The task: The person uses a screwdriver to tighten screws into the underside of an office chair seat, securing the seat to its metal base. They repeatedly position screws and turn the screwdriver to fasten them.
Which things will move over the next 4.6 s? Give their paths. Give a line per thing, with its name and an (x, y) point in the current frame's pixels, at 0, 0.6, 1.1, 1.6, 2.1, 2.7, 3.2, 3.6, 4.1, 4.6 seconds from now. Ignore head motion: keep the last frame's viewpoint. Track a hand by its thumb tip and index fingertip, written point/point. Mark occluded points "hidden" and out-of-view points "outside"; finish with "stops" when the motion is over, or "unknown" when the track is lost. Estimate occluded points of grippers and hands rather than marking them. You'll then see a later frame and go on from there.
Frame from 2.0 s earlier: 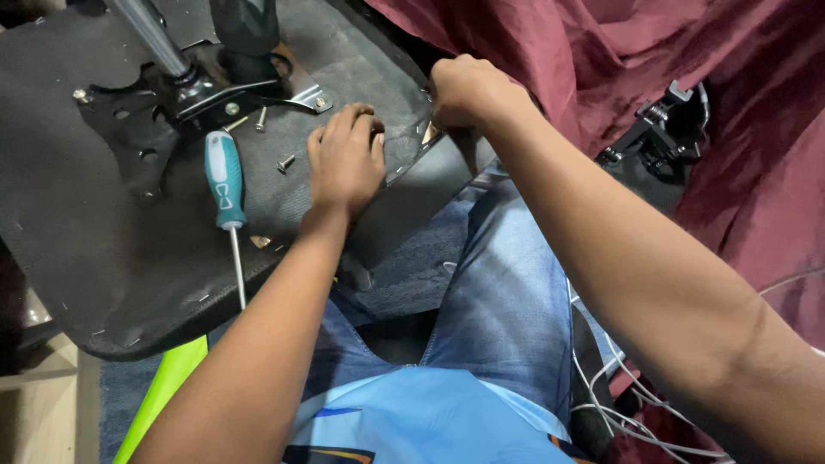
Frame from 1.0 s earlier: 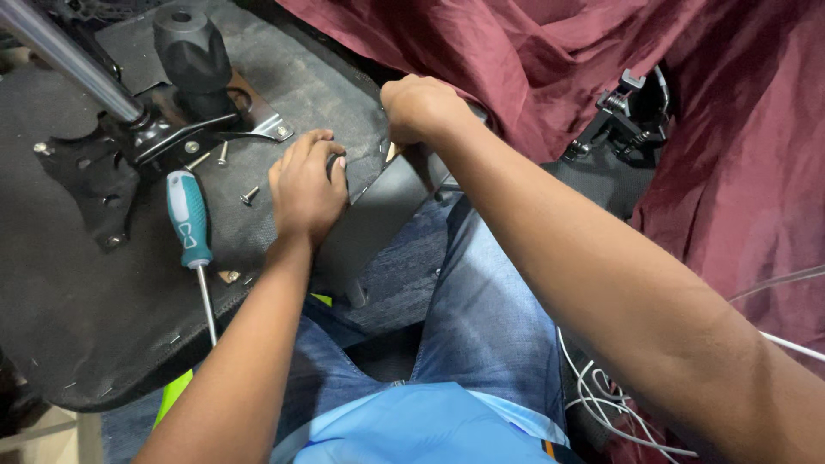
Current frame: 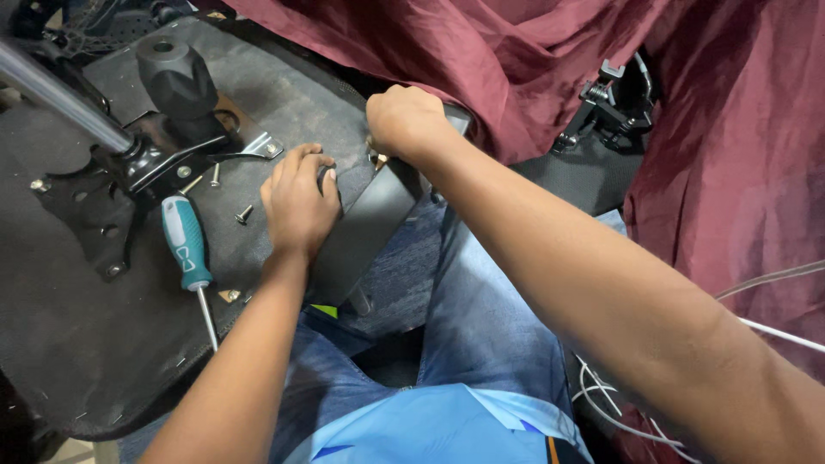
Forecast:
left hand: (332, 174)/(329, 164) (329, 176)/(326, 163) (335, 180)/(334, 166) (332, 182)/(336, 169) (330, 187)/(339, 177) (336, 187)/(342, 177) (338, 190)/(345, 182) (340, 194)/(346, 187) (336, 200)/(342, 194) (337, 205)/(343, 195)
right hand: (378, 142)/(386, 123) (392, 221)/(396, 185) (486, 277)/(475, 283) (682, 463)/(638, 461) (668, 447)/outside (665, 430)/(643, 437) (635, 449)/outside (624, 451)/outside (543, 418)/(507, 390) (383, 133)/(377, 123)

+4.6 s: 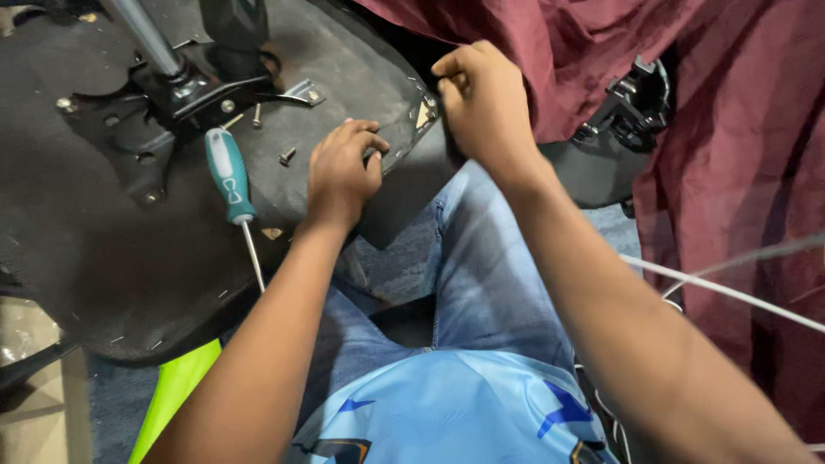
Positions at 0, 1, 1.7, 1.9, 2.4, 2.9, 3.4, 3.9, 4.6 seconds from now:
left hand: (374, 157)/(381, 148) (375, 117)/(382, 114) (375, 116)/(379, 110) (376, 115)/(381, 108) (375, 124)/(381, 117) (375, 123)/(381, 117) (376, 124)/(379, 118) (376, 131)/(381, 123) (253, 154)/(236, 148)
right hand: (440, 83)/(437, 71) (417, 110)/(415, 81) (414, 97)/(411, 83) (415, 91)/(414, 81) (418, 115)/(420, 81) (421, 110)/(421, 91) (415, 116)/(414, 92) (417, 113)/(415, 90) (395, 80)/(394, 79)

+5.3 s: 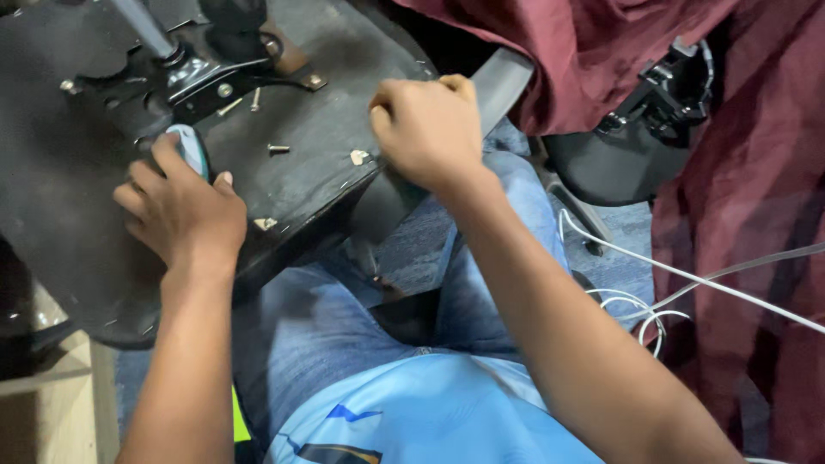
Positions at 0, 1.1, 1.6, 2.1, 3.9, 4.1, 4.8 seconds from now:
teal-handled screwdriver: (191, 157) (258, 132) (419, 76) (535, 29) (478, 25) (484, 23) (488, 14)
left hand: (220, 181)/(170, 141) (231, 90)/(241, 84) (383, 37)/(407, 34) (412, 108)/(412, 86) (434, 111)/(437, 88) (402, 118)/(409, 98) (373, 175)/(373, 161)
right hand: (380, 110)/(378, 113) (283, 102)/(291, 72) (414, 44)/outside outside/(597, 26) outside/(521, 29) outside/(533, 30) outside

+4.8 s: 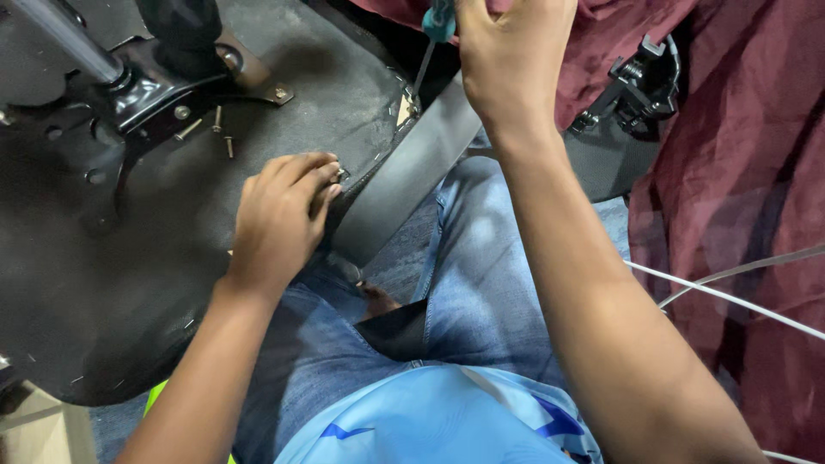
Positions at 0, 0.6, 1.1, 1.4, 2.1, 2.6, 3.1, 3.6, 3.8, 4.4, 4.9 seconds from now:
teal-handled screwdriver: (440, 22) (437, 2) outside outside outside outside outside outside outside outside (464, 7)
left hand: (338, 191)/(336, 175) (443, 23)/outside (434, 19)/outside (444, 8)/outside (439, 24)/outside outside (190, 89)/(201, 29) (91, 46)/outside outside (417, 125)/(417, 109) (428, 119)/(423, 117)

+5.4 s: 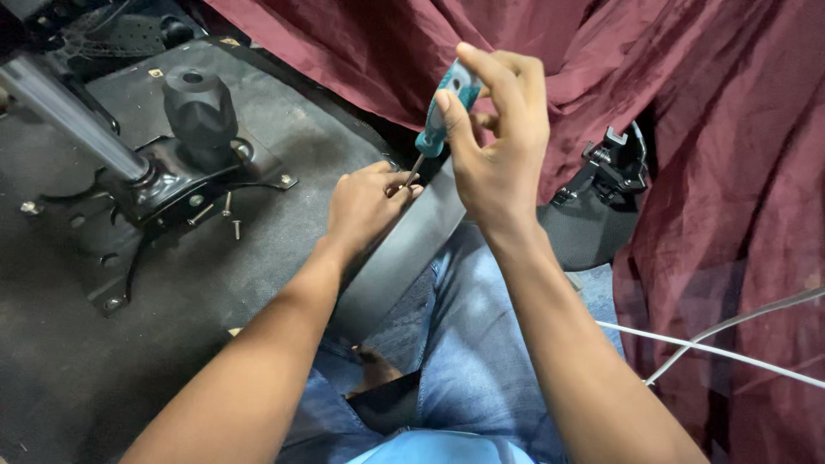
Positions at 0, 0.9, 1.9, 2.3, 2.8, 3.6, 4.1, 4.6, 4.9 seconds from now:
teal-handled screwdriver: (438, 119) (432, 99) (427, 93) (422, 105) (420, 103) (408, 92) (411, 89) (423, 106) (420, 99)
left hand: (421, 189)/(415, 180) (419, 196)/(406, 176) (431, 124)/(423, 35) (430, 112)/(430, 49) (426, 104)/(423, 44) (418, 112)/(404, 63) (427, 114)/(408, 51) (437, 127)/(422, 70) (426, 122)/(421, 74)
right hand: (441, 95)/(462, 56) (436, 86)/(451, 21) (422, 93)/(428, 34) (437, 70)/(436, 18) (435, 76)/(428, 32) (414, 95)/(419, 35) (420, 88)/(418, 39) (409, 100)/(420, 48) (422, 99)/(422, 47)

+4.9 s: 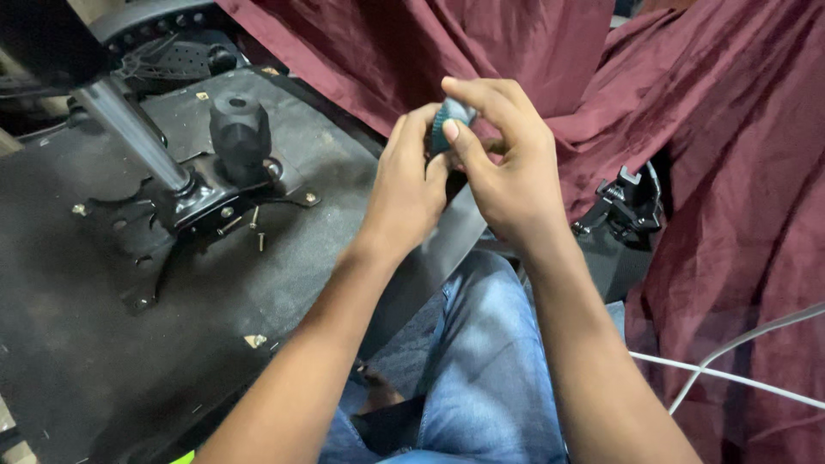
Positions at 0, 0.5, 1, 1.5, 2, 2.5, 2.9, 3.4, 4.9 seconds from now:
teal-handled screwdriver: (446, 129) (459, 146) (449, 152) (480, 157) (465, 156) (456, 164) (468, 160) (452, 159) (453, 153)
black office chair with armrests: (206, 266) (206, 266) (206, 266) (220, 265) (223, 263) (206, 263) stops
dark metal screw: (418, 217) (418, 217) (418, 217) (418, 217) (418, 217) (418, 217) (425, 224) (421, 231) (430, 230)
left hand: (450, 149)/(447, 106) (446, 168)/(446, 129) (449, 177)/(439, 133) (454, 278)/(437, 281) (448, 309)/(430, 300) (444, 313)/(426, 299) (443, 239)/(438, 218) (441, 247)/(426, 236) (442, 248)/(439, 243)
right hand: (448, 129)/(450, 84) (452, 152)/(450, 97) (444, 163)/(444, 111) (490, 131)/(505, 90) (481, 133)/(496, 92) (472, 146)/(493, 101) (480, 136)/(498, 94) (452, 135)/(470, 95) (456, 134)/(466, 88)

